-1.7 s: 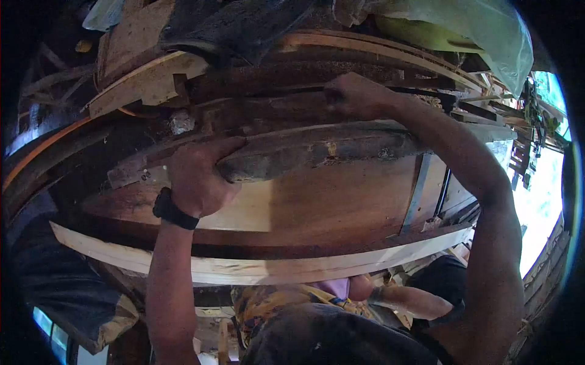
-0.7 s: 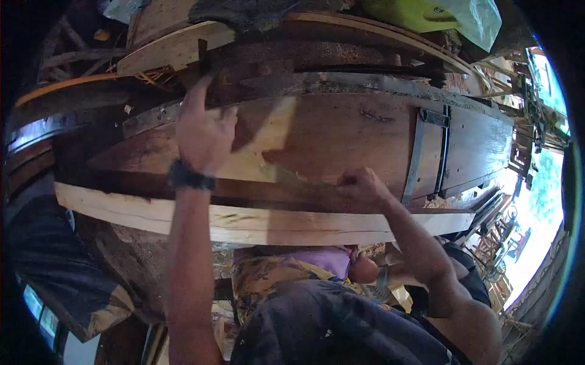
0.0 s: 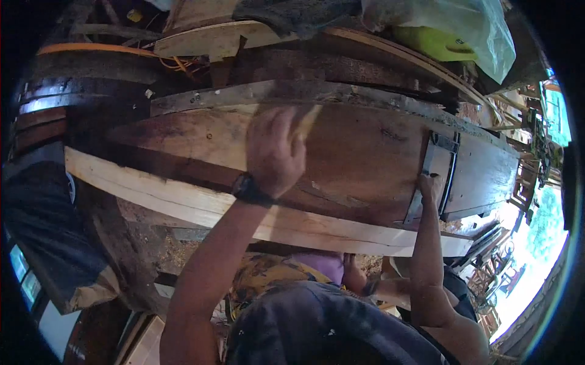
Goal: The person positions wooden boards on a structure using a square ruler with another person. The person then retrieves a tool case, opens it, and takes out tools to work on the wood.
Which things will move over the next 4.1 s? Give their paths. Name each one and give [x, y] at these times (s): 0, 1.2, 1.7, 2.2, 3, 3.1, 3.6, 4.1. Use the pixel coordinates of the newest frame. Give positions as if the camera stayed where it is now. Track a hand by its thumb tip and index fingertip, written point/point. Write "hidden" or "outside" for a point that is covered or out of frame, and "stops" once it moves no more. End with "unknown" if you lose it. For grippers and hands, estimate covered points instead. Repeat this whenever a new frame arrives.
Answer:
long weathered grey wooden beam: [361, 96] [361, 96] [361, 96] [406, 106] [435, 112] [434, 112] [444, 117] [443, 119]
metal L-shaped square ruler: [427, 166] [424, 160] [424, 157] [423, 155] [425, 150] [425, 151] [438, 158] [488, 175]
left hand: [295, 136]/[290, 109] [233, 179]/[223, 166] [235, 181]/[227, 166] [355, 108]/[345, 74] [358, 105]/[341, 81] [358, 105]/[342, 84] [354, 105]/[339, 80] [379, 87]/[371, 58]
right hand: [421, 176]/[432, 175] [420, 172]/[423, 172] [419, 173]/[423, 173] [421, 171]/[422, 169] [421, 169]/[423, 166] [420, 171]/[423, 167] [432, 180]/[434, 176] [482, 187]/[482, 187]

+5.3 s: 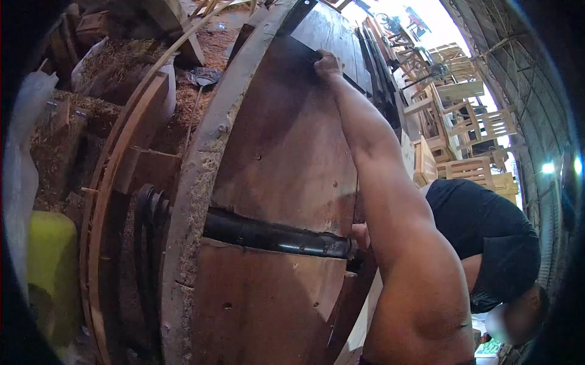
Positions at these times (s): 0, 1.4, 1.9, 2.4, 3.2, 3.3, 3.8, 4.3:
long weathered grey wooden beam: [190, 210] outside outside outside hidden hidden hidden hidden
metal L-shaped square ruler: [300, 48] [289, 83] [278, 344] outside hidden hidden hidden hidden
left hand: [151, 352]/[120, 347] outside outside outside outside outside outside outside
right hand: [317, 62]/[316, 52] [307, 109]/[309, 103] [303, 344]/[294, 336] outside outside outside outside outside

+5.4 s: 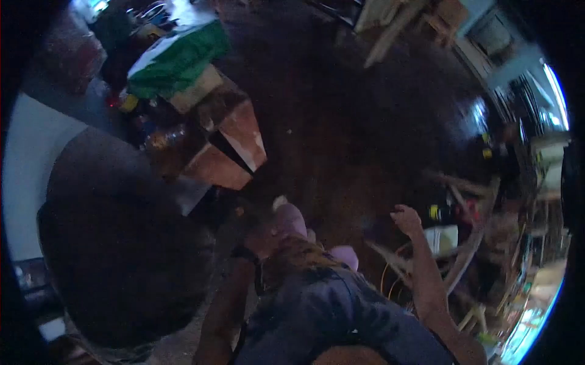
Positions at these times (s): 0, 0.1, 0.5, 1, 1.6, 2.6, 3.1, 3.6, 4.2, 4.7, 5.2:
red socket set case: hidden hidden hidden hidden [118, 71] [118, 80] [159, 8] [292, 37] [372, 81] [400, 221] [362, 343]
left hand: [284, 243]/[275, 236] [285, 220]/[277, 215] [180, 21]/[202, 24] [151, 13]/[142, 22] [116, 77]/[113, 83] [119, 85]/[111, 92] [164, 2]/[156, 17] [292, 32]/[297, 41] [369, 84]/[379, 92] [398, 226]/[408, 225] [356, 348]/[370, 341]
right hand: [391, 223]/[395, 213] [384, 167]/[387, 159] [352, 113]/[354, 114] [285, 16]/[284, 15] [149, 18]/[144, 22] [121, 59]/[118, 68] [126, 14]/[117, 24] [222, 23]/[216, 34] [293, 114]/[288, 136] [249, 184]/[250, 179] [236, 286]/[236, 281]

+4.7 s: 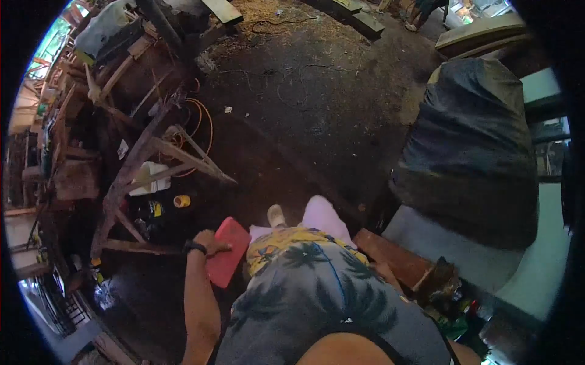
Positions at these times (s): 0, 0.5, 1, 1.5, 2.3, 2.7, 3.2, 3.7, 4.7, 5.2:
red socket set case: [227, 251] [254, 91] [261, 1] outside outside outside outside outside stops
left hand: [231, 248]/[212, 243] [262, 86]/[241, 89] outside/[249, 4] outside outside outside outside outside outside outside
right hand: [368, 265]/[365, 267] [381, 163]/[381, 169] [353, 10]/[357, 15] outside outside outside outside outside outside outside

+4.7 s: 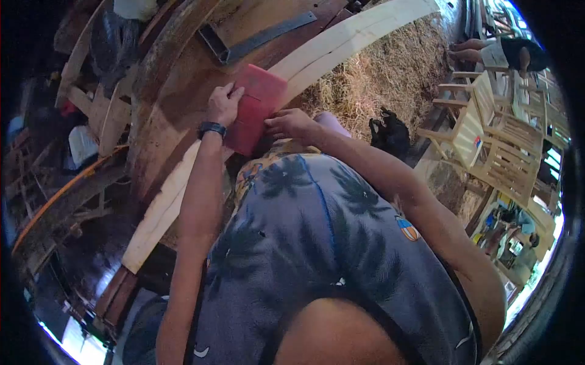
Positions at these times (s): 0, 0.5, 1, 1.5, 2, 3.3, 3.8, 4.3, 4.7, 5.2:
red socket set case: [253, 109] [261, 108] [259, 102] [252, 108] [258, 111] [253, 94] stops
slim metal wrench handle: hidden hidden hidden hidden hidden [273, 121] [273, 121] [273, 121] [275, 118] [284, 106]
left hand: [239, 87]/[231, 82] [247, 94]/[234, 91] [246, 105]/[232, 94] [269, 107]/[266, 102] [267, 126]/[271, 123] [212, 91]/[212, 87] [204, 96]/[204, 97] [205, 103]/[200, 108] [209, 123]/[204, 124] [246, 103]/[247, 96]
right hand: [271, 118]/[268, 120] [272, 113]/[269, 102] [258, 97]/[259, 80] [248, 126]/[236, 94] [248, 141]/[221, 114] [280, 49]/[297, 27] [314, 115]/[315, 102] [301, 102]/[296, 96] [295, 101]/[291, 94] [302, 106]/[295, 101]

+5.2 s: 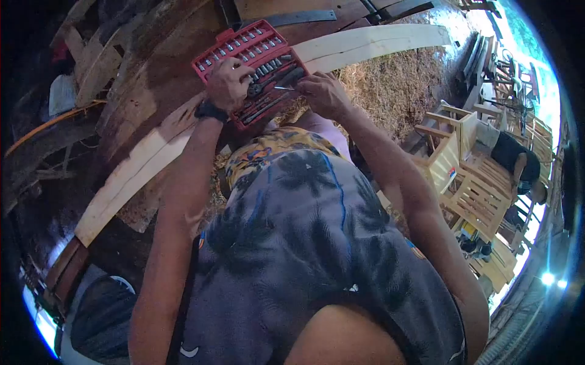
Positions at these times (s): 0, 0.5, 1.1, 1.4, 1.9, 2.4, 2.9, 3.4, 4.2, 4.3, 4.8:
slim metal wrench handle: [287, 89] [307, 114] [313, 117] [310, 95] hidden hidden hidden [369, 103] [279, 50] [268, 45] [351, 122]
small chrome socket: hidden hidden hidden hidden [154, 69] [106, 93] [108, 91] [107, 94] [139, 79] [153, 79] [322, 144]
left hand: [247, 77]/[250, 70] [264, 74]/[259, 70] [261, 67]/[261, 62] [257, 76]/[261, 67] [159, 67]/[154, 67] [107, 95]/[105, 92] [113, 93]/[108, 94] [111, 95]/[104, 92] [124, 85]/[136, 74] [139, 85]/[154, 75] [310, 151]/[312, 140]
right hand: [305, 94]/[299, 87] [313, 108]/[309, 101] [303, 100]/[302, 100] [304, 104]/[301, 104] [345, 110]/[341, 109] [374, 109]/[374, 105] [371, 110]/[370, 108] [362, 112]/[361, 108] [284, 78]/[272, 70] [270, 79]/[258, 70] [347, 154]/[332, 139]

